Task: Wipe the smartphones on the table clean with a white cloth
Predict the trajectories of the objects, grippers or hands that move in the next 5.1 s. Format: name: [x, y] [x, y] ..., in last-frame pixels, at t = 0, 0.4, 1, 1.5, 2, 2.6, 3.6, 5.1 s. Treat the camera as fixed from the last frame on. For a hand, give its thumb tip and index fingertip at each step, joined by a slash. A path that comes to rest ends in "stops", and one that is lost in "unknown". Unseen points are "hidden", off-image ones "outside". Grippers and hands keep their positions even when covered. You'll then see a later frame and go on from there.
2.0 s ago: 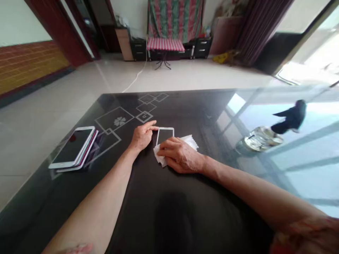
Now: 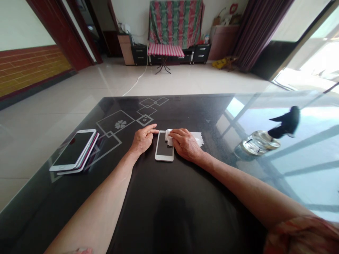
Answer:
small white wiping cloth: [184, 138] [183, 137] [176, 135] [172, 136] [174, 138] [170, 147] [170, 150] [183, 143]
left hand: [151, 135]/[156, 125] [150, 134]/[157, 125] [150, 134]/[156, 124] [147, 133]/[153, 123] [147, 133]/[154, 123] [148, 133]/[154, 123] [150, 134]/[157, 124] [151, 143]/[156, 131]
right hand: [174, 139]/[167, 137] [173, 138]/[165, 135] [167, 136]/[160, 135] [163, 139]/[157, 141] [164, 141]/[158, 140] [162, 157]/[156, 160] [160, 158]/[155, 160] [172, 138]/[168, 139]

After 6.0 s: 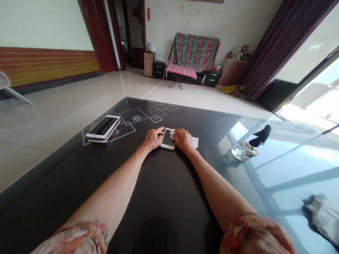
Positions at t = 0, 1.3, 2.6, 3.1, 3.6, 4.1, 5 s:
white smartphone: [168, 139] [169, 139] [168, 136] [167, 136] [168, 137] [165, 133] [166, 132]
small white wiping cloth: [185, 140] [186, 139] [184, 135] [184, 136] [190, 135] [190, 135] [188, 138]
left hand: [160, 136]/[165, 128] [161, 136]/[165, 128] [165, 141]/[163, 128] [165, 142]/[163, 128] [162, 142]/[169, 130] [157, 135]/[165, 123] [162, 138]/[163, 124]
right hand: [176, 135]/[172, 134] [177, 135]/[174, 135] [175, 129]/[173, 129] [175, 130]/[173, 130] [183, 131]/[179, 131] [182, 130]/[178, 130] [181, 133]/[177, 132]

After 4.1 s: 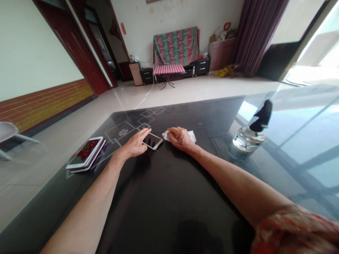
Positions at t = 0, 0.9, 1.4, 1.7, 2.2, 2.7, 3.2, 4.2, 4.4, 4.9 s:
white smartphone: [152, 141] [153, 139] [154, 138] [154, 139] [154, 138] [154, 139] [155, 139] [155, 139] [158, 136] [159, 137]
small white wiping cloth: [180, 136] [177, 141] [176, 148] [175, 149] [181, 145] [177, 150] [176, 149] [176, 146] [176, 145] [182, 140]
left hand: [144, 145]/[151, 130] [151, 148]/[149, 132] [151, 147]/[147, 131] [152, 147]/[147, 131] [152, 147]/[147, 131] [152, 147]/[147, 131] [152, 147]/[148, 131] [156, 150]/[149, 130] [157, 149]/[150, 130] [164, 147]/[153, 128]
right hand: [170, 133]/[166, 133] [168, 137]/[164, 137] [163, 151]/[160, 152] [161, 153]/[158, 152] [170, 143]/[167, 140] [168, 151]/[158, 150] [167, 152]/[158, 148] [167, 146]/[160, 142] [167, 144]/[161, 140] [173, 136]/[169, 133]

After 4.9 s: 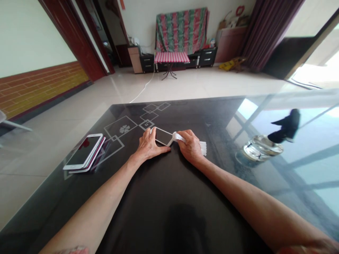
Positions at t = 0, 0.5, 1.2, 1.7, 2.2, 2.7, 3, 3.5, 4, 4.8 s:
white smartphone: [164, 137] [163, 135] [162, 139] [164, 141] [164, 143] [163, 142] [159, 140] [156, 136] stops
small white wiping cloth: [190, 143] [188, 143] [189, 143] [189, 143] [188, 143] [187, 141] [186, 143] [177, 147] stops
left hand: [169, 148]/[156, 127] [171, 145]/[155, 124] [160, 153]/[157, 127] [155, 147]/[171, 134] [155, 147]/[171, 140] [156, 146]/[170, 139] [152, 143]/[167, 136] [150, 142]/[167, 133] [151, 142]/[168, 134] [152, 142]/[170, 133]
right hand: [179, 138]/[175, 135] [179, 139]/[174, 135] [178, 138]/[174, 135] [179, 138]/[174, 136] [178, 139]/[173, 137] [179, 139]/[175, 136] [178, 141]/[173, 139] [175, 150]/[164, 144] [174, 150]/[161, 145] [172, 150]/[160, 146]

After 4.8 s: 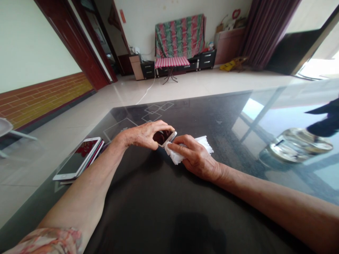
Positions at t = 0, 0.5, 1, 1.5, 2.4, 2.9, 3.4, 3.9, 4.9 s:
right hand: [181, 152]/[167, 148] [181, 153]/[166, 150] [186, 147]/[171, 142] [185, 150]/[169, 144] [185, 151]/[168, 146] [186, 148]/[170, 143] [186, 148]/[171, 142] [185, 149]/[169, 144] [185, 145]/[172, 141]

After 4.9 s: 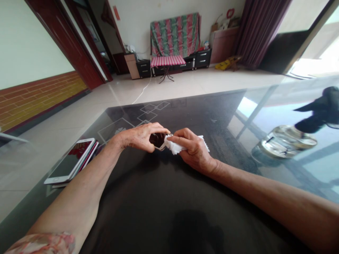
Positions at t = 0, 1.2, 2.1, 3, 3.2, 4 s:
white smartphone: [158, 140] [160, 144] [158, 152] [160, 153] [160, 152] [160, 148]
small white wiping cloth: [183, 145] [192, 139] [200, 137] [196, 139] [202, 147] [197, 171]
left hand: [152, 147]/[171, 135] [160, 158]/[153, 134] [166, 164]/[147, 139] [165, 168]/[150, 140] [163, 167]/[149, 141] [162, 158]/[148, 138]
right hand: [180, 145]/[167, 140] [181, 137]/[174, 133] [188, 131]/[184, 126] [184, 138]/[176, 130] [184, 151]/[177, 144] [192, 146]/[183, 142]

